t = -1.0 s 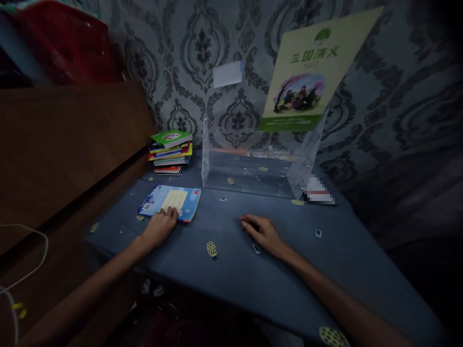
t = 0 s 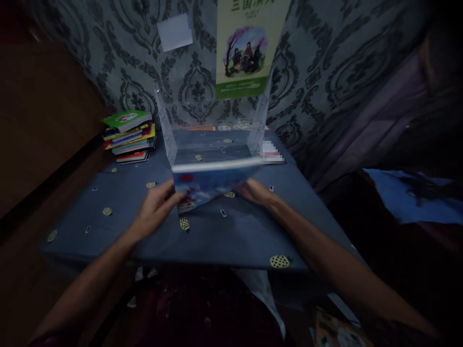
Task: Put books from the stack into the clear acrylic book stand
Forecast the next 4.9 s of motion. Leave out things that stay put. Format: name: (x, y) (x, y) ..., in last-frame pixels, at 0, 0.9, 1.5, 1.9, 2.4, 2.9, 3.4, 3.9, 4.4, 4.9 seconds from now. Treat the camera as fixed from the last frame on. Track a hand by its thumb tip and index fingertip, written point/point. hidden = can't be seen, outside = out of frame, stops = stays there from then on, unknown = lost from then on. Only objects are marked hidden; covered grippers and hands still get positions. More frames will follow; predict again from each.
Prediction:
blue fairy tale book: (213, 183) (209, 207) (218, 206) stops
left hand: (187, 193)/(192, 188) (192, 190)/(191, 182) (225, 243)/(228, 228) (224, 238)/(227, 228) (226, 237)/(230, 231) stops
right hand: (237, 166)/(215, 188) (231, 182)/(231, 171) (229, 180)/(231, 177) (233, 187)/(233, 185) (250, 222)/(239, 221) (255, 239)/(240, 235) (252, 248)/(241, 244) (255, 247)/(238, 242) (253, 249)/(240, 246) (258, 249)/(240, 243)

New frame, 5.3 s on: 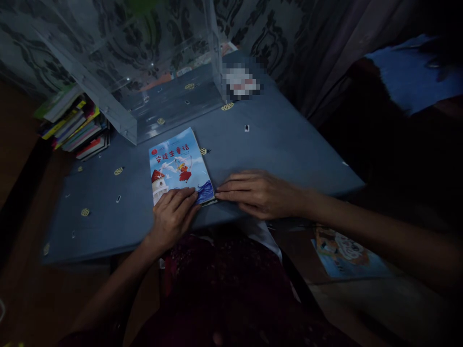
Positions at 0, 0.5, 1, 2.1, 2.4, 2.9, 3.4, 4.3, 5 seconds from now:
blue fairy tale book: (181, 169) (181, 168) (181, 168) (181, 174) (168, 175) (157, 165) stops
left hand: (198, 203)/(201, 194) (199, 204)/(202, 194) (196, 205)/(209, 197) (194, 207)/(218, 194) (169, 219)/(190, 214) (173, 181)/(174, 182) (191, 156)/(188, 154) stops
right hand: (234, 200)/(213, 199) (234, 203)/(215, 204) (233, 203)/(215, 202) (234, 198)/(217, 202) (226, 172)/(209, 174) (210, 149)/(194, 145) (211, 149)/(196, 150) (212, 152)/(198, 157) (211, 151)/(195, 155)

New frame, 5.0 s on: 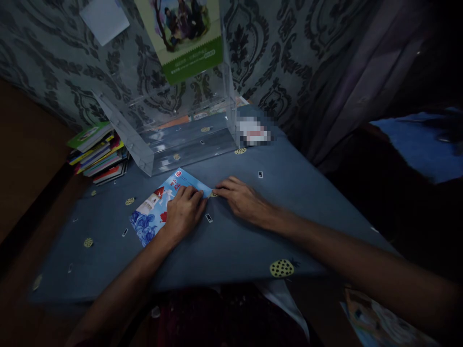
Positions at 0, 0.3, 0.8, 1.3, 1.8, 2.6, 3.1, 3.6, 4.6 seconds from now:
left hand: (204, 198)/(202, 197) (204, 198)/(202, 197) (206, 200)/(206, 192) (204, 200)/(205, 194) (202, 198)/(204, 195) (204, 203)/(210, 194) (207, 205)/(211, 195) (205, 209)/(210, 198) (175, 239)/(183, 227)
right hand: (224, 194)/(208, 196) (224, 196)/(211, 198) (226, 194)/(208, 194) (227, 196)/(205, 177) (228, 197)/(205, 178) (227, 197)/(205, 178) (227, 199)/(202, 182) (226, 201)/(201, 189) (222, 202)/(200, 200)

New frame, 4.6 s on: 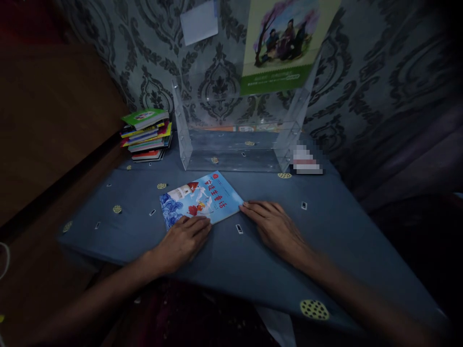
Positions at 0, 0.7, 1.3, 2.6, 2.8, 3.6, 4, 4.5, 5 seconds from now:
blue fairy tale book: (202, 200) (201, 203) (201, 203) (202, 204) (202, 204) (206, 230) (211, 217) (244, 172) (222, 214)
left hand: (205, 236)/(213, 228) (178, 250)/(190, 237) (172, 253)/(184, 240) (178, 216)/(180, 209) (180, 199)/(180, 189) (197, 207)/(197, 204) (201, 196)/(203, 188) (197, 180)/(201, 169) (190, 218)/(206, 216)
right hand: (257, 218)/(235, 208) (256, 218)/(234, 208) (256, 219)/(236, 210) (253, 219)/(236, 209) (251, 219)/(236, 209) (240, 213)/(238, 201) (243, 200)/(245, 186) (274, 176)/(271, 163) (250, 237)/(239, 231)

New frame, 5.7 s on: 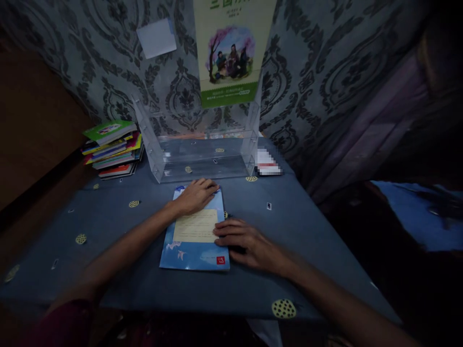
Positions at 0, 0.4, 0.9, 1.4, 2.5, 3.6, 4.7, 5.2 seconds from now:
left hand: (214, 196)/(219, 188) (216, 195)/(222, 188) (218, 222)/(228, 218) (216, 273)/(227, 258) (203, 271)/(227, 274) (176, 201)/(181, 190) stops
right hand: (224, 251)/(213, 245) (225, 249)/(213, 246) (226, 252)/(214, 247) (231, 229)/(222, 230) (227, 228)/(218, 232) (222, 234)/(218, 235) (210, 203)/(207, 189) (214, 205)/(212, 194)

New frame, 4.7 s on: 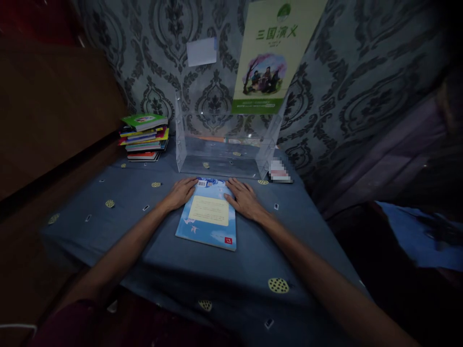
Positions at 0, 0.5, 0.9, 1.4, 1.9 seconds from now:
left hand: (194, 188)/(199, 181) (193, 188)/(200, 182) (195, 188)/(202, 182) (199, 187)/(208, 182) (209, 185)/(218, 181)

